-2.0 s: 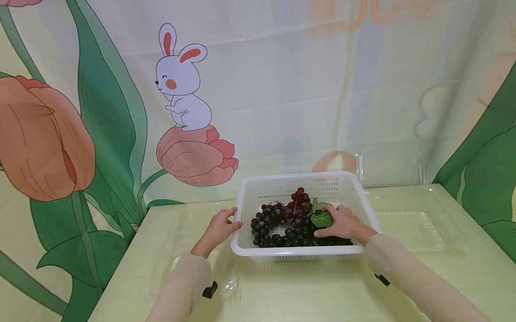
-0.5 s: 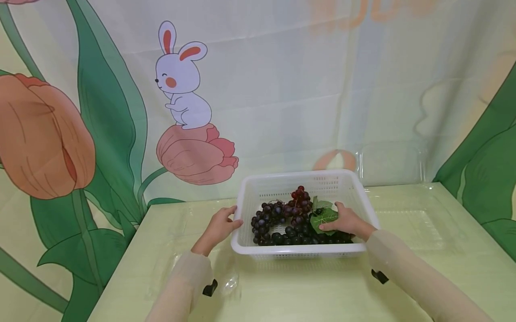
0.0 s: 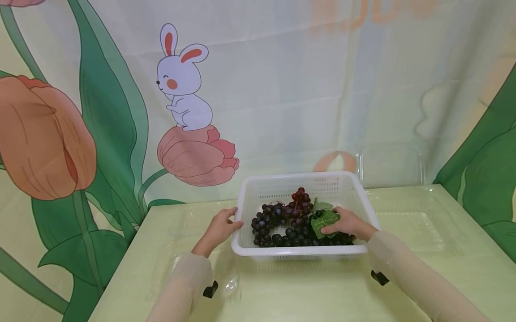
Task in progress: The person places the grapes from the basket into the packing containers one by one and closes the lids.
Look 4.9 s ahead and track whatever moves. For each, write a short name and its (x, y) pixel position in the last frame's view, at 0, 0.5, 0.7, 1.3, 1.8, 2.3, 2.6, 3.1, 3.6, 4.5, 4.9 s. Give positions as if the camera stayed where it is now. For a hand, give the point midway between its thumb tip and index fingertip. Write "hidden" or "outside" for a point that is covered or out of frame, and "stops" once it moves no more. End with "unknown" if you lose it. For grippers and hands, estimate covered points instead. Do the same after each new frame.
black grape bunch with green leaves: (330, 226) (331, 226) (331, 226) (330, 225) (330, 225) (329, 224) (329, 223) (328, 223) (327, 219) (329, 214) (333, 206)
right hand: (312, 213) (311, 212) (312, 211) (311, 210) (311, 210) (311, 209) (310, 207) (309, 206) (309, 203) (314, 195) (318, 189)

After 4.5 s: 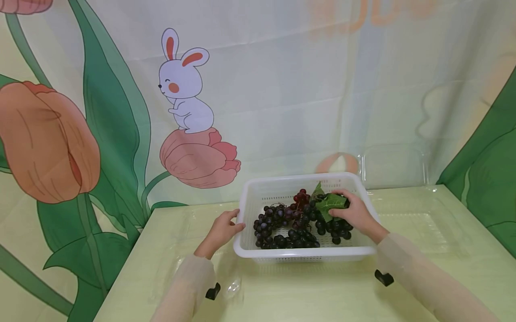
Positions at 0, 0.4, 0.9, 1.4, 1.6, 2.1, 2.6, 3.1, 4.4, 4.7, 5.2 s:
black grape bunch with green leaves: (331, 215) (334, 207) (342, 198) (356, 191) (362, 190) (384, 187) (398, 192) (404, 206) (400, 221) stops
right hand: (316, 196) (320, 190) (330, 180) (343, 173) (349, 171) (369, 167) (384, 171) (390, 183) (383, 200) unknown

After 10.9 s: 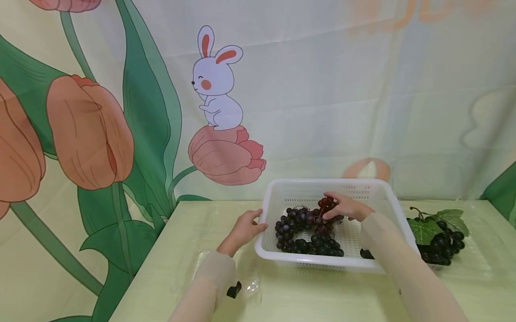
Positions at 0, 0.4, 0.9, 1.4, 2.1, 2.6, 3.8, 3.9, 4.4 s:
red grape bunch: (324, 216) (325, 217) (326, 219) (326, 220) (329, 217) (326, 213) (336, 192) (339, 190) (359, 183)
right hand: (310, 199) (309, 203) (311, 209) (315, 210) (318, 206) (313, 199) (322, 182) (325, 180) (342, 173)

